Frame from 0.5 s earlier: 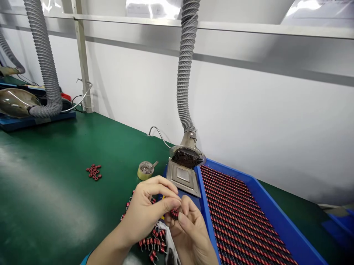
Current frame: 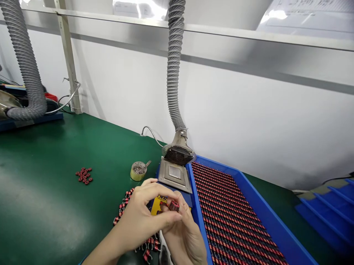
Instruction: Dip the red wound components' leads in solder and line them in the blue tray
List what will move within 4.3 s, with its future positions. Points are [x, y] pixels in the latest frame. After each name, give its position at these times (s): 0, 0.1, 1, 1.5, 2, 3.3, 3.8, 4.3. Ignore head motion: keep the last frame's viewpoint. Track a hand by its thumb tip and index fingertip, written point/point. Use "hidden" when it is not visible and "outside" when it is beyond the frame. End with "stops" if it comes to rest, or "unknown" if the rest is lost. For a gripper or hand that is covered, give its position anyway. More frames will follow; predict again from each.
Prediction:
small red wound ring coil: [174, 205] [175, 207] [168, 213] [168, 210] [175, 206] [142, 201] [69, 183] hidden
left hand: [179, 213]/[181, 204] [175, 203]/[173, 205] [170, 193]/[172, 202] [169, 210]/[180, 203] [156, 187]/[163, 188] [146, 210]/[145, 203] [68, 188]/[70, 179] [75, 214]/[80, 213]
right hand: [179, 203]/[180, 207] [178, 203]/[179, 206] [171, 212]/[174, 209] [168, 212]/[173, 195] [179, 204]/[183, 205] unknown

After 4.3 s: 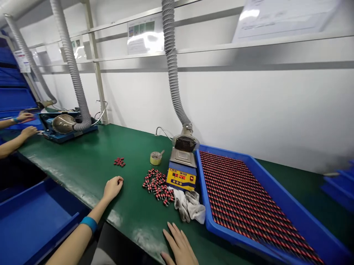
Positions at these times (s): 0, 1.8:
left hand: [121, 180]/[123, 181] [154, 186]/[152, 182]
right hand: [162, 250]/[161, 228] [165, 213]/[163, 211]

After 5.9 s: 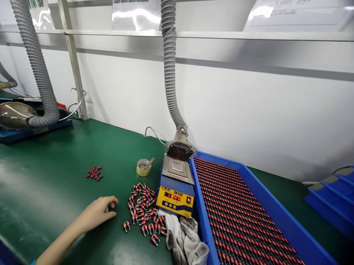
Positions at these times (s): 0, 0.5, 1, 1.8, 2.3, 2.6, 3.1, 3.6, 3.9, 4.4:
thin metal solder scraper: [150, 163] [150, 163] [150, 163] [149, 166] [145, 167] [184, 152] [190, 163] [187, 164] stops
left hand: [113, 211]/[118, 205] [126, 187]/[125, 185] [131, 171]/[132, 173] stops

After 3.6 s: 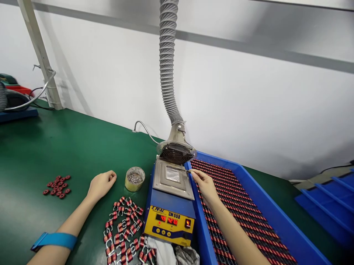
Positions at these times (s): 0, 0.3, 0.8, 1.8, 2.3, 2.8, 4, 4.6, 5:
thin metal solder scraper: [184, 170] [183, 172] [183, 170] [189, 176] [189, 186] [181, 184] [186, 184] [191, 182] [191, 180]
right hand: [191, 172]/[188, 171] [192, 175]/[189, 172] [191, 172]/[189, 170] [200, 179]/[197, 176] [204, 194]/[201, 190] [194, 192]/[191, 187] [201, 192]/[195, 186] [204, 189]/[200, 185] [203, 188]/[200, 183]

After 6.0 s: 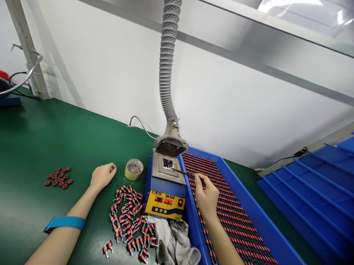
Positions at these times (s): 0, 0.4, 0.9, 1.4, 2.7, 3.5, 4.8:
thin metal solder scraper: [183, 172] [177, 172] [177, 172] [175, 172] [174, 172] [166, 180] [133, 167]
right hand: [196, 176]/[193, 175] [190, 176]/[187, 174] [190, 177]/[185, 175] [189, 178]/[184, 174] [184, 178]/[180, 175] [172, 198]/[166, 190] [135, 160]/[136, 163]

